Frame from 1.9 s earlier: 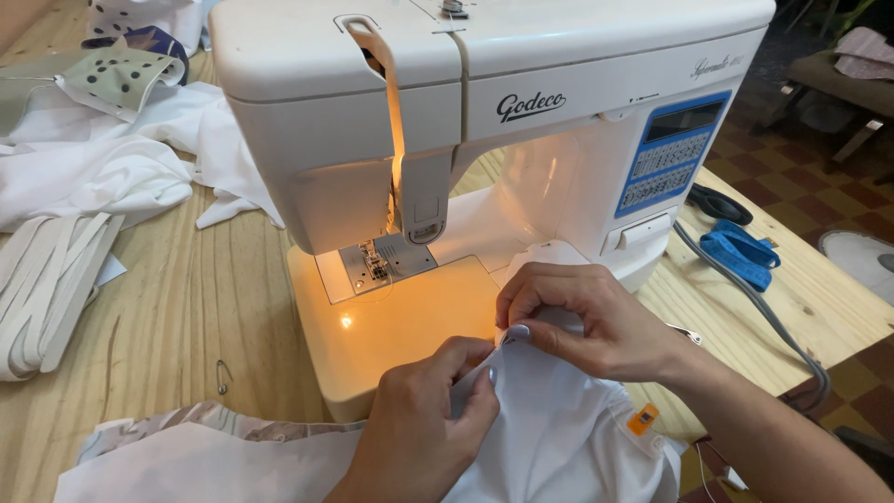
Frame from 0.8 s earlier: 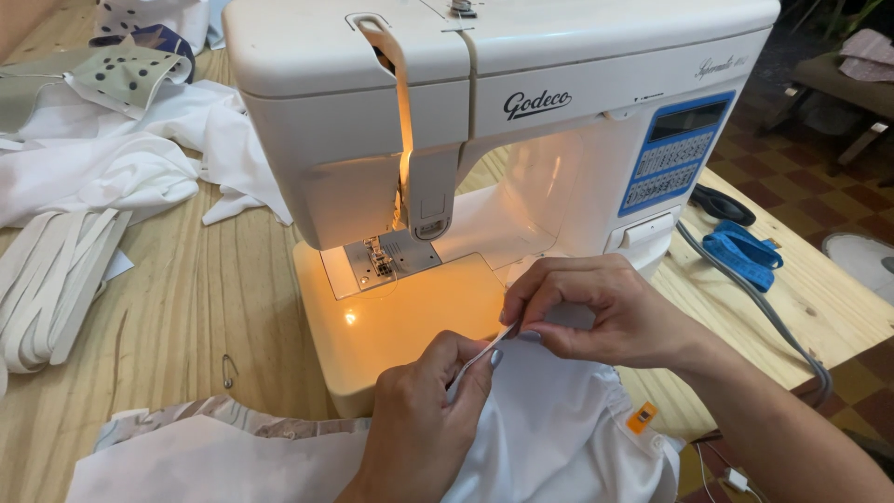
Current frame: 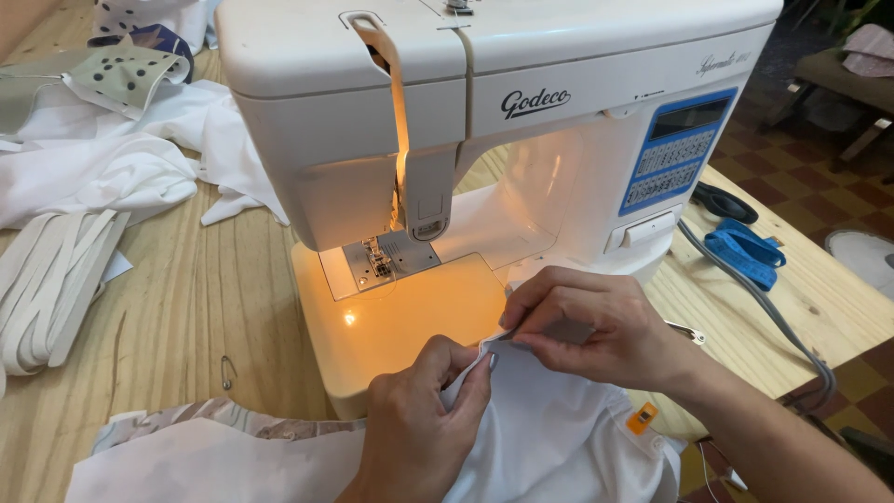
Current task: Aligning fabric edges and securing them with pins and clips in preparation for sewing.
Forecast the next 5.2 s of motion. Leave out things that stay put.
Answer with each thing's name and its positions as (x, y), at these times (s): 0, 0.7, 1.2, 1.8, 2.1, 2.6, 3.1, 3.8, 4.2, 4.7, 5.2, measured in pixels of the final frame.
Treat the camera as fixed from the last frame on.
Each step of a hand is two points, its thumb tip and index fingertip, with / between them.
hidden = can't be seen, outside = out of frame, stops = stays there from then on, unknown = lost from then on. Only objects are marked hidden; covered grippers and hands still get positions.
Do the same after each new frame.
white fabric garment: (538, 433) (538, 445) (537, 438) (537, 437) (536, 438) (538, 440) (537, 439) (538, 445) (537, 445) (535, 447) (523, 446)
dark-headed sewing pin: hidden hidden hidden hidden hidden hidden hidden (518, 363) (517, 369) (514, 375) (498, 345)
left hand: (485, 367)/(470, 372) (479, 361)/(469, 393) (498, 375)/(484, 359) (496, 372)/(503, 362) (489, 377)/(508, 365) (491, 379)/(507, 373) (483, 380)/(506, 372) (492, 381)/(513, 373) (503, 384)/(517, 382) (500, 385)/(513, 386) (485, 366)/(501, 361)
right hand: (518, 340)/(524, 340) (506, 365)/(511, 365) (524, 336)/(521, 337) (533, 318)/(533, 344) (521, 321)/(525, 338) (518, 323)/(525, 344) (523, 315)/(528, 339) (515, 334)/(529, 358) (514, 338)/(527, 362) (507, 340)/(524, 370) (504, 342)/(503, 330)

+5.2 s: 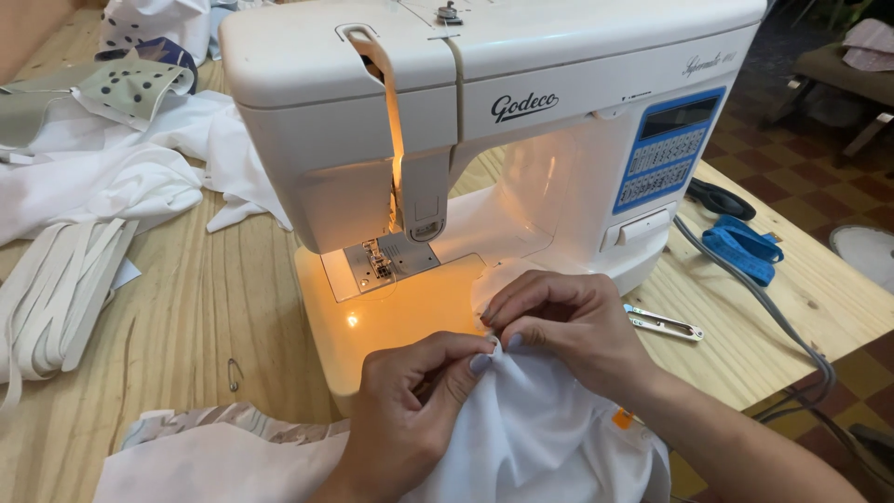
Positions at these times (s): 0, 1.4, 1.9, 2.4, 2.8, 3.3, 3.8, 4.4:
white fabric garment: (520, 436) (519, 428) (524, 430) (535, 426) (525, 475) (502, 431) (436, 430) (422, 433)
dark-headed sewing pin: (494, 340) (521, 361) (521, 361) (521, 361) (521, 361) (521, 361) hidden hidden
left hand: (482, 359)/(498, 355) (484, 378)/(513, 363) (510, 381)/(514, 383) (493, 390)/(504, 400) outside outside (256, 424)/(262, 449) (231, 499)/(236, 432)
right hand: (500, 336)/(500, 325) (549, 326)/(522, 328) (579, 338)/(544, 349) (600, 310)/(596, 309) (659, 293)/(661, 303) (669, 128)/(662, 143) (489, 290)/(452, 283) (423, 332)/(413, 338)

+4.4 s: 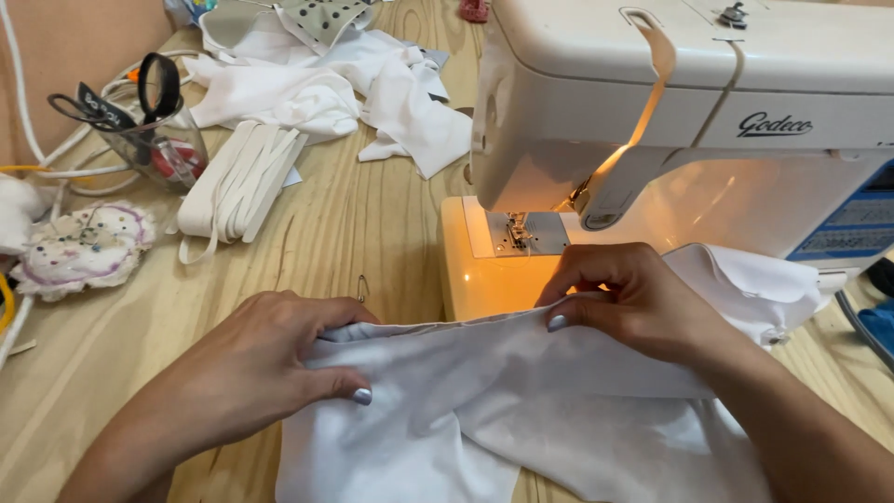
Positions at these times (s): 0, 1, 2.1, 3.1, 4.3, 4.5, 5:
white fabric garment: (531, 398) (508, 425) (490, 435) (489, 438) (464, 472) (432, 482) (533, 402)
left hand: (362, 389)/(371, 338) (350, 398)/(320, 395) (263, 455)/(290, 426) (269, 439)/(277, 416) (298, 409)/(318, 393) (250, 356)/(258, 347) (355, 228)/(352, 244)
right hand: (552, 310)/(543, 313) (449, 387)/(435, 341) (365, 397)/(386, 384) (371, 378)/(366, 370) (530, 428)/(501, 377) (559, 440)/(542, 369) (660, 284)/(641, 296)

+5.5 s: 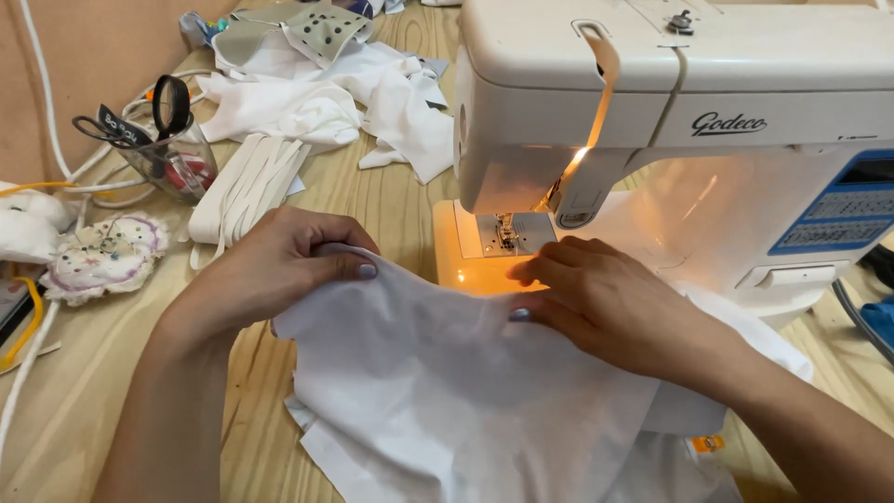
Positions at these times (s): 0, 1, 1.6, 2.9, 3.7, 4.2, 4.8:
white fabric garment: (503, 391) (505, 402) (503, 400) (469, 389) (425, 398) (481, 409) (484, 414)
left hand: (370, 264)/(377, 277) (433, 290)/(435, 294) (431, 282)/(433, 291) (358, 292)/(378, 288) (363, 288)/(375, 262) (432, 308)/(431, 308) (425, 326)/(432, 329)
right hand: (524, 308)/(519, 287) (495, 300)/(479, 302) (499, 296)/(487, 300) (173, 256)/(179, 255) (87, 259)/(88, 266) (386, 280)/(380, 295) (487, 320)/(489, 323)

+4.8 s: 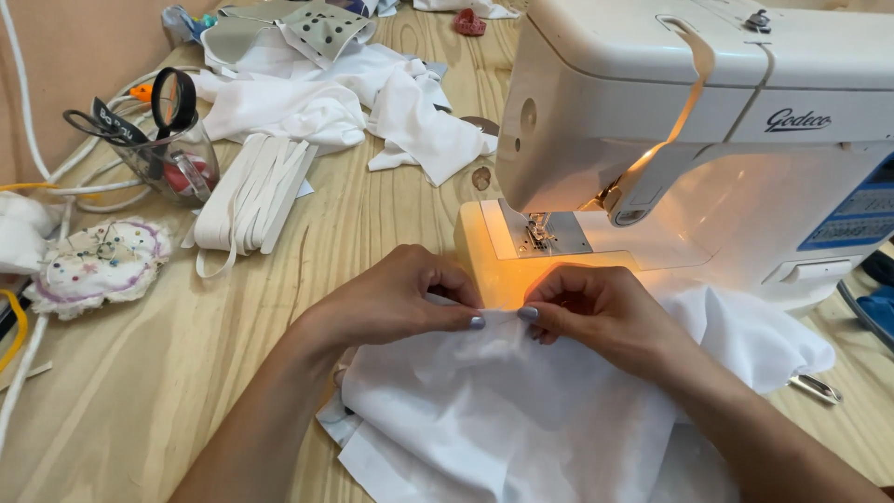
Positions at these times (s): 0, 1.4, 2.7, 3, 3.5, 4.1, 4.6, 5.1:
white fabric garment: (538, 405) (552, 403) stops
left hand: (476, 318)/(480, 321) (490, 320)/(480, 325) (496, 314)/(504, 319) (496, 313)/(501, 323) (501, 316)/(505, 324) (490, 312)/(493, 316) (490, 317)/(507, 321) (496, 328)/(505, 329)
right hand: (531, 312)/(529, 316) (537, 310)/(531, 314) (523, 329)/(531, 324) (519, 328)/(528, 323) (521, 320)/(528, 322) (537, 312)/(532, 320) (528, 305)/(527, 314) (542, 302)/(535, 311)

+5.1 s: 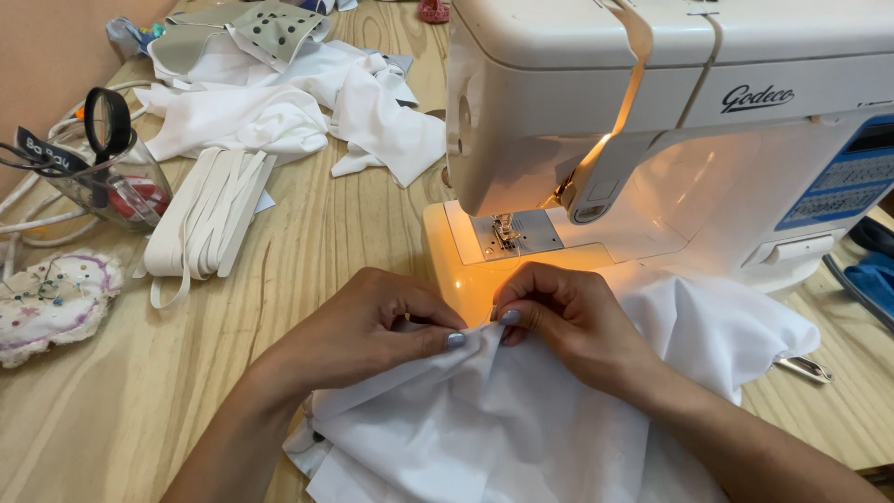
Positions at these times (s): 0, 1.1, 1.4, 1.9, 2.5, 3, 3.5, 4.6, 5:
white fabric garment: (528, 412) (525, 422) (524, 420) (523, 417) (521, 419) (521, 420) (524, 420) (538, 431) (542, 428)
thin sewing pin: (494, 316) (484, 349) (482, 346) (492, 348) (495, 338) (496, 335) (497, 335) (500, 350) (500, 351)
left hand: (458, 341)/(469, 340) (440, 342)/(449, 350) (439, 337)/(451, 341) (448, 341)/(469, 334) (449, 342)/(464, 343) (449, 343)/(459, 344) (458, 343)/(475, 345) (479, 363)/(496, 360) (481, 364)/(497, 360)
right hand: (509, 307)/(502, 317) (493, 362)/(505, 362) (498, 354)/(498, 353) (499, 340)/(502, 350) (506, 330)/(501, 340) (506, 329)/(504, 340) (508, 326)/(505, 341) (507, 343)/(505, 358) (505, 344)/(504, 358)

